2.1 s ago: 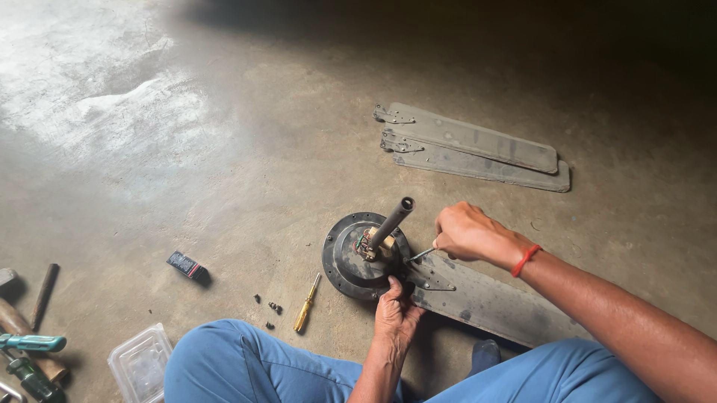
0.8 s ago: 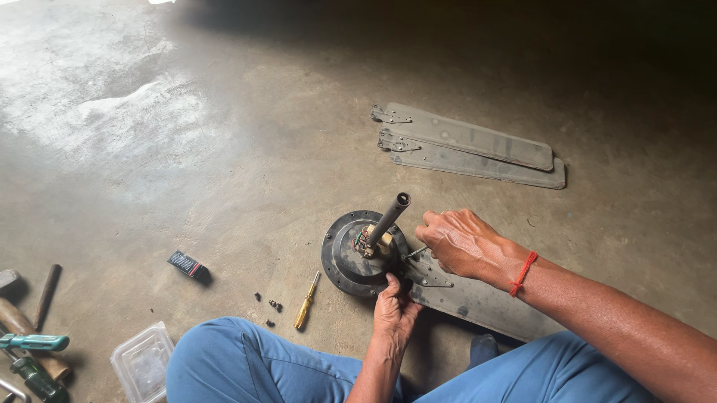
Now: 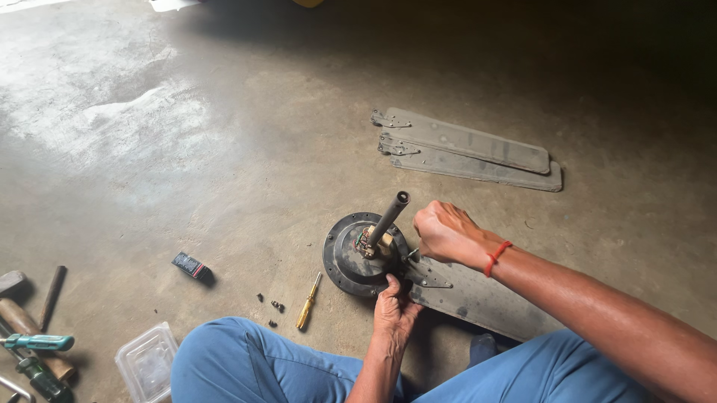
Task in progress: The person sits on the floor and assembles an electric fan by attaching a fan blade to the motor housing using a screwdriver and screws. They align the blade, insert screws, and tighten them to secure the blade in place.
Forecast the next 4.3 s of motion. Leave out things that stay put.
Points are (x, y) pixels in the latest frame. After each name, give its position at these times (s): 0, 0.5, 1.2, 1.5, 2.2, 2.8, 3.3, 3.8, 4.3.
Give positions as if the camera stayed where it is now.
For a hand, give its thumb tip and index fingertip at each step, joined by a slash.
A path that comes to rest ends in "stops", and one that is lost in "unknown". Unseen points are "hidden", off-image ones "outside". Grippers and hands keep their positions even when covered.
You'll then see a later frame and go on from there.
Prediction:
black-handled screwdriver: (416, 251) (408, 252) (390, 236) (398, 248) (401, 227) (436, 245) (498, 279) (482, 286) (493, 286)
right hand: (432, 240)/(430, 236) (436, 252)/(438, 252) (433, 247)/(432, 245) (430, 249)/(432, 248) (434, 243)/(438, 239) (441, 246)/(451, 240) (465, 259)/(474, 259) (461, 269)/(462, 265) (464, 269)/(468, 267)

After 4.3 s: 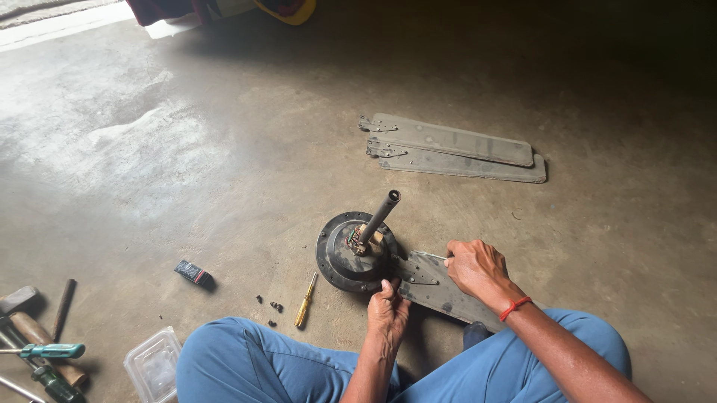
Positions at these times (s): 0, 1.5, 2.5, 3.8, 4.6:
black-handled screwdriver: (441, 257) (386, 328) (370, 320) stops
left hand: (384, 278)/(397, 278) (392, 233)/(404, 190) (395, 222)/(373, 232) (383, 164)/(368, 196) (362, 174)/(352, 200)
right hand: (447, 261)/(452, 260) (394, 329)/(391, 324) (366, 290)/(364, 296) (390, 246)/(390, 228) (378, 235)/(375, 220)

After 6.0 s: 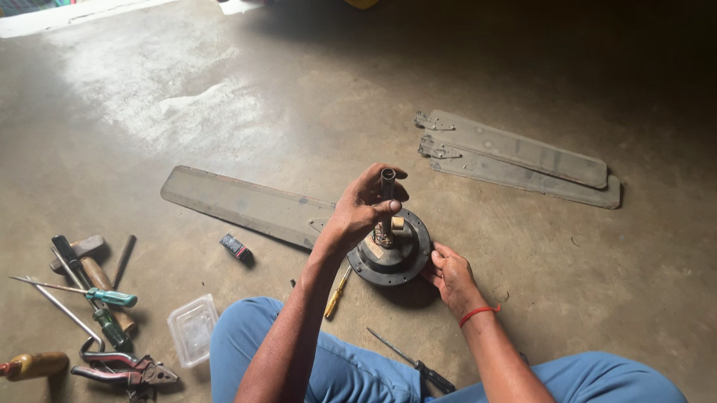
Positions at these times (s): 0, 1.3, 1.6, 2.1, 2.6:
black fan motor with downrod and attached blade: (389, 245) (394, 220) stops
grey fan blade with bracket: (514, 148) (514, 148) (523, 127) (523, 132) (519, 151)
left hand: (403, 209)/(403, 176) (441, 300)/(446, 274) (444, 302)/(448, 278) (450, 297)/(454, 277) (467, 194)/(453, 159)
right hand: (435, 252)/(427, 242) (500, 153)/(510, 106) (501, 153)/(508, 108) (500, 157)/(503, 114) (494, 181)/(493, 133)

